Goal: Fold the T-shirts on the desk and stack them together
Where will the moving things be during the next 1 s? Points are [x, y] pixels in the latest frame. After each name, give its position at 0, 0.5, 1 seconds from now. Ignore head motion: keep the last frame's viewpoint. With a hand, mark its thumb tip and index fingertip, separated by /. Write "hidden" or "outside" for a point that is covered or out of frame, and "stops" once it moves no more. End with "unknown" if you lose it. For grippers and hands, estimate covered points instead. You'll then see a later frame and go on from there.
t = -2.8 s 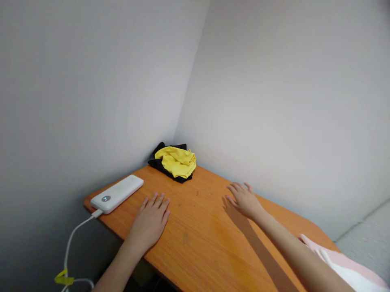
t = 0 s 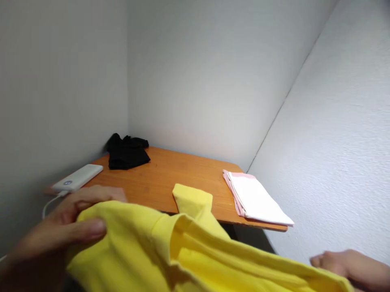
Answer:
yellow T-shirt: [189, 251] [209, 203] [203, 165]
left hand: [125, 203]/[132, 207] [133, 152]/[129, 145] [164, 112]/[160, 104]

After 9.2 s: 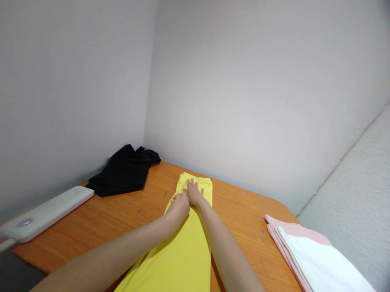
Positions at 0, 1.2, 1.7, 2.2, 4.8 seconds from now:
yellow T-shirt: [183, 243] [171, 285] outside outside hidden
right hand: [185, 190]/[188, 180] [216, 272]/[209, 247] unknown

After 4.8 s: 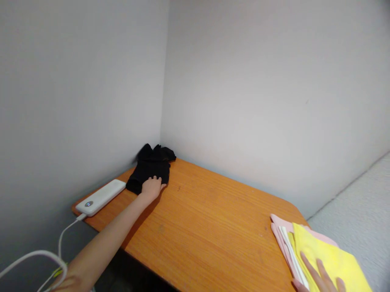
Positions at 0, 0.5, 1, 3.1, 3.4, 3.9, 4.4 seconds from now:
black T-shirt with white logo: [149, 174] [196, 241] [173, 238] [204, 232] stops
left hand: [166, 185]/[161, 184] [192, 200]/[189, 207] [148, 192]/[146, 190] [185, 178]/[182, 174] [194, 226]/[191, 207] [184, 240]/[185, 215] unknown

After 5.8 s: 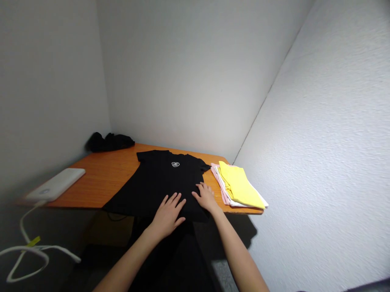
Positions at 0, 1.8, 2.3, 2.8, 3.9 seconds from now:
black T-shirt with white logo: [165, 185] [169, 193] [166, 192] [151, 194] [165, 196]
left hand: [184, 218]/[187, 202] [205, 211]/[204, 210] [192, 184]/[187, 192] [120, 199]/[116, 207] unknown
right hand: [194, 191]/[197, 185] [202, 161]/[205, 161] [199, 146]/[200, 148] unknown

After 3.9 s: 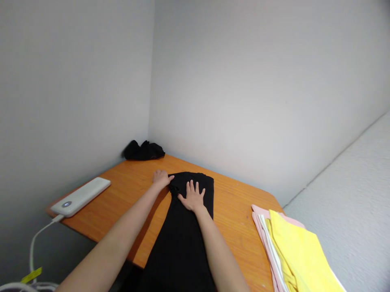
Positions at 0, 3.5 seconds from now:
black T-shirt with white logo: [184, 231] [214, 249]
right hand: [178, 194]/[188, 182] [247, 256]/[251, 262]

